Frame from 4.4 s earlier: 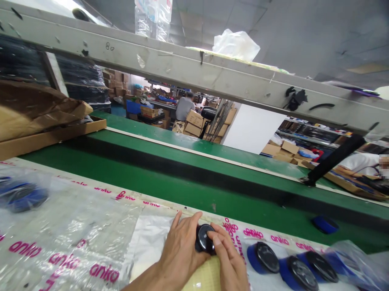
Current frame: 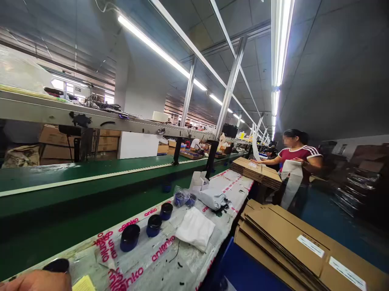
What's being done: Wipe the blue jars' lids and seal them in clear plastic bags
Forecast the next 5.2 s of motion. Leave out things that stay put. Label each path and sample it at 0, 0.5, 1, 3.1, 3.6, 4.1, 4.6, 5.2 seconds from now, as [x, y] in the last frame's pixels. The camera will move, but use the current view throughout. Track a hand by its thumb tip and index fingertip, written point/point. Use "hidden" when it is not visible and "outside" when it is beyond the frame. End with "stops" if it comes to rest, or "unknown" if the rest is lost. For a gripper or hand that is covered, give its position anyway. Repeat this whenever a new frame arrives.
clear plastic bag: hidden hidden outside hidden hidden [61, 270] [36, 259] [46, 266]

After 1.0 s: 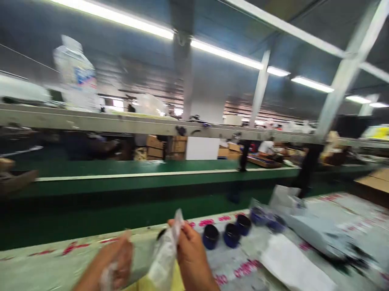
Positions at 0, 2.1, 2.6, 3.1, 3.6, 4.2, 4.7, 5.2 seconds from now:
blue jar with black lid: [162, 235] [162, 235] [162, 235] [162, 235] [162, 235] [162, 235] [162, 235] [157, 253]
clear plastic bag: [165, 255] hidden hidden [172, 234] [156, 218] [158, 225] [159, 237] [161, 245]

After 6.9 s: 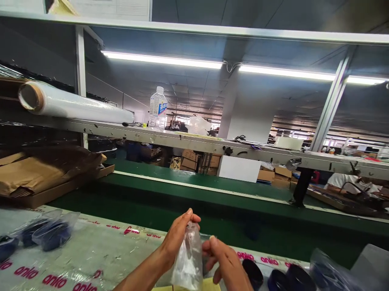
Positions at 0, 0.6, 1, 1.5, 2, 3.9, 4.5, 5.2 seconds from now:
clear plastic bag: [188, 259] [214, 282] outside [249, 290] outside outside [252, 281] [248, 279]
left hand: [191, 207]/[199, 221] [219, 229]/[220, 246] unknown
right hand: [211, 236]/[203, 252] [232, 249]/[219, 260] [232, 268]/[235, 262] [268, 278]/[273, 282] [265, 263]/[264, 255] [278, 284]/[264, 290] [271, 273]/[261, 273] [273, 290]/[262, 278]

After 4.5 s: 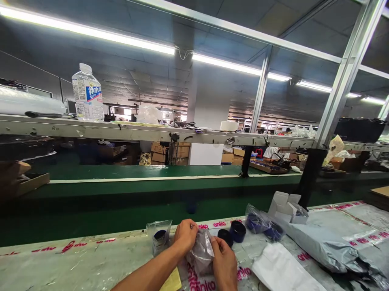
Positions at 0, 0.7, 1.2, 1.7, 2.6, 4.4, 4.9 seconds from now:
blue jar with black lid: [202, 255] [202, 255] [203, 248] [206, 246] hidden hidden [201, 248]
clear plastic bag: [201, 251] [200, 250] [202, 247] [202, 242] hidden hidden [203, 245]
clear plastic bag: hidden hidden hidden hidden [192, 246] [248, 266] [243, 261]
right hand: [214, 238]/[209, 241] [217, 251]/[211, 244] [208, 245]/[206, 254] [218, 243]/[222, 239] [206, 238]/[208, 234] unknown

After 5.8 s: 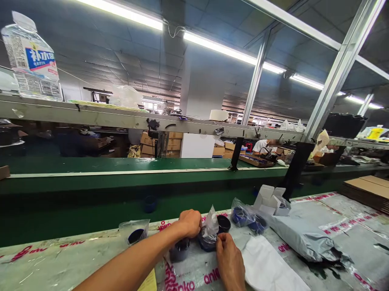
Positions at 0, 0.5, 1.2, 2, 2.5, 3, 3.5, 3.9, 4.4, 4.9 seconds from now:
blue jar with black lid: [208, 239] [208, 238] [206, 238] [206, 242] [200, 245] [201, 239] stops
clear plastic bag: [210, 228] [209, 229] [207, 234] [208, 238] [201, 245] [202, 236] stops
clear plastic bag: hidden hidden hidden hidden hidden hidden [269, 269] [249, 257] [236, 213] [224, 204]
left hand: [201, 230]/[197, 228] [201, 237]/[199, 232] [210, 230]/[197, 236] [208, 237]/[207, 239] [204, 243]/[205, 240] [245, 285]/[246, 272] [257, 290]/[252, 283] [262, 250]/[246, 241] [223, 212]/[223, 212] [221, 206]/[216, 205]
right hand: [221, 239]/[216, 240] [210, 251]/[214, 241] [218, 229]/[219, 239] [254, 281]/[246, 276] [257, 277]/[249, 281] [258, 271]/[257, 282] [274, 252]/[266, 254] [253, 233]/[248, 234] [246, 213]/[248, 216] [229, 211]/[228, 213]

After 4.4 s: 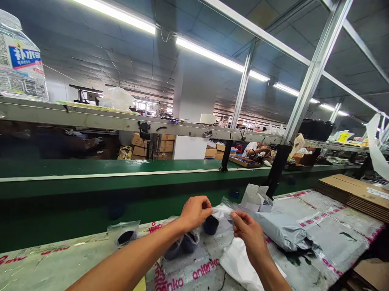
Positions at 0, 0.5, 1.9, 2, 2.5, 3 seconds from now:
clear plastic bag: [222, 212] [213, 204] [213, 218] [213, 218] [212, 216] [216, 220]
left hand: [211, 211]/[211, 211] [210, 206]/[206, 206] [202, 222]/[202, 223] [204, 222]/[203, 221] [205, 227]/[203, 224] [213, 208]/[208, 212]
right hand: [231, 211]/[234, 214] [218, 210]/[217, 212] [226, 232]/[220, 236] [226, 229]/[220, 232] [225, 231]/[220, 233] [230, 216]/[228, 223]

